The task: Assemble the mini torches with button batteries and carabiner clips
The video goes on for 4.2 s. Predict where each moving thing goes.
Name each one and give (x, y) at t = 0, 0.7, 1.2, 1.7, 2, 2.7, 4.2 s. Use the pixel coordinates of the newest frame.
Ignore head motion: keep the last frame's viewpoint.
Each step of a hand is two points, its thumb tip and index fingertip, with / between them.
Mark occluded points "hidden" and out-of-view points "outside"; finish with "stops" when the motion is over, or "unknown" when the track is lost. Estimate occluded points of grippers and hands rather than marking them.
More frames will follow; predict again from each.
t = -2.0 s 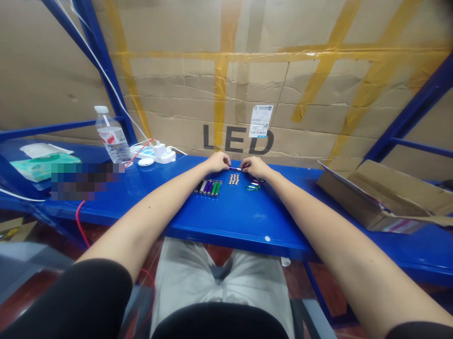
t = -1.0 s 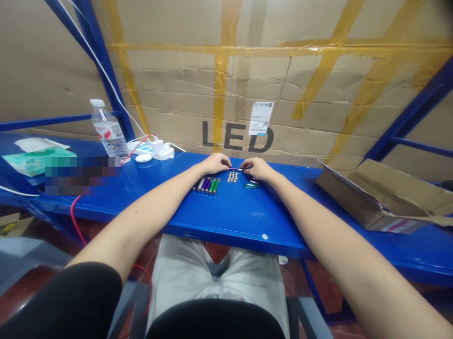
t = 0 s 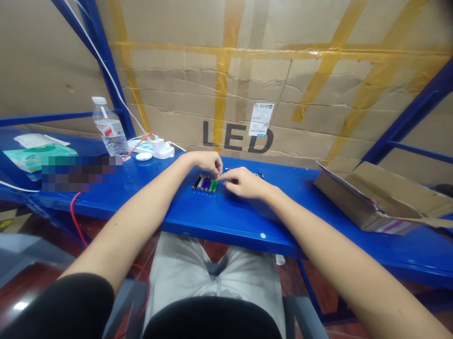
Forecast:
green mini torch: (214, 186) (232, 187) (246, 189) (250, 183) (247, 186) (250, 182) (252, 186)
left hand: (216, 177)/(219, 177) (221, 182)/(221, 182) (231, 179)/(235, 182) (229, 182)/(236, 186) (234, 186)/(236, 187) (245, 178)/(250, 176) (231, 184)/(232, 186)
right hand: (228, 184)/(215, 184) (232, 198)/(235, 194) (254, 197)/(253, 194) (254, 191)/(252, 186) (250, 194)/(247, 187) (255, 190)/(250, 185) (254, 192)/(250, 186)

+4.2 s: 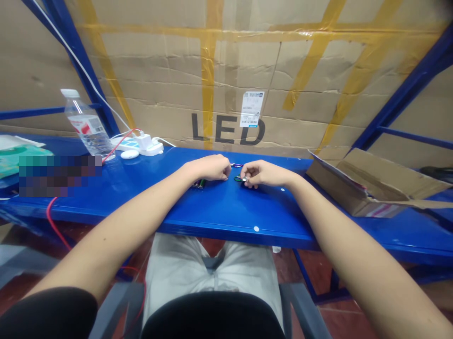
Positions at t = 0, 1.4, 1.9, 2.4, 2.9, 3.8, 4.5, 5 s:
green mini torch: (245, 179) (245, 179) (245, 177) (245, 177) (245, 177) (245, 177) (242, 174) (242, 165)
left hand: (224, 178)/(225, 180) (247, 180)/(249, 179) (219, 176)/(221, 177) (222, 180)/(225, 180) (227, 180)/(228, 181) (246, 181)/(248, 179) (212, 177)/(212, 177) (242, 154)/(239, 154)
right hand: (248, 185)/(243, 180) (245, 184)/(242, 179) (244, 186)/(243, 178) (245, 185)/(243, 178) (245, 185)/(243, 178) (244, 184)/(243, 180) (240, 183)/(241, 176) (239, 171)/(242, 171)

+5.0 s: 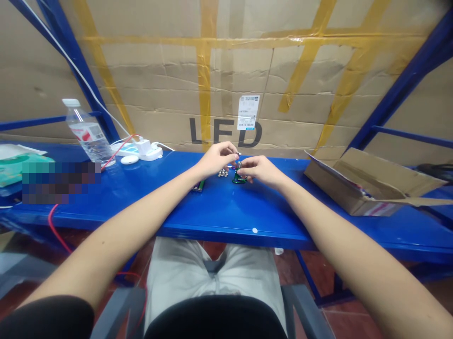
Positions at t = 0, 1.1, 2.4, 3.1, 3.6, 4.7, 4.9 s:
small torch end cap: (239, 155) (246, 158) (244, 160) (244, 168) stops
left hand: (239, 157)/(237, 156) (237, 158)/(238, 156) (246, 162)/(240, 162) (240, 170)/(239, 168) (240, 170)/(237, 174) (242, 169)/(242, 169) (241, 170)/(242, 169)
right hand: (237, 174)/(240, 173) (244, 158)/(249, 156) (243, 160)/(245, 159) (245, 169)/(247, 176) (245, 171)/(249, 179) (244, 170)/(251, 176) (246, 170)/(254, 177)

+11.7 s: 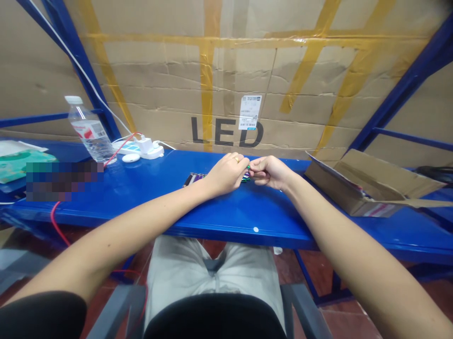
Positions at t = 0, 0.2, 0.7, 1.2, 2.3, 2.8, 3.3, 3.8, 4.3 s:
green mini torch: (248, 168) (247, 166) (245, 167) (246, 168) (241, 163) (239, 165) (244, 166) (244, 168) (252, 173)
left hand: (245, 169)/(244, 172) (244, 166)/(247, 171) (245, 167)/(248, 170) (246, 168)/(246, 174) (243, 166)/(246, 165) (243, 150)/(243, 167) (252, 156)/(242, 172) (252, 170)/(248, 174) (253, 178)/(249, 178)

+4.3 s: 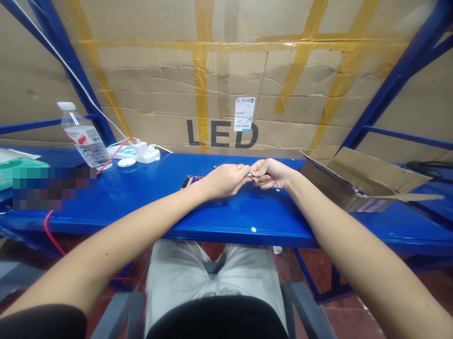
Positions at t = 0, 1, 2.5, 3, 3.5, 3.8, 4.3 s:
green mini torch: (248, 174) (241, 167) (225, 159) (228, 161) (228, 163) (233, 166) (233, 162)
left hand: (249, 179)/(245, 179) (245, 170)/(241, 171) (232, 159)/(233, 161) (233, 162)/(235, 163) (235, 163)/(233, 167) (239, 163)/(233, 167) (240, 160)/(234, 164)
right hand: (252, 176)/(255, 179) (245, 162)/(252, 173) (241, 172)/(241, 164) (235, 174)/(235, 169) (244, 162)/(238, 160) (242, 163)/(235, 158) (241, 162)/(237, 156)

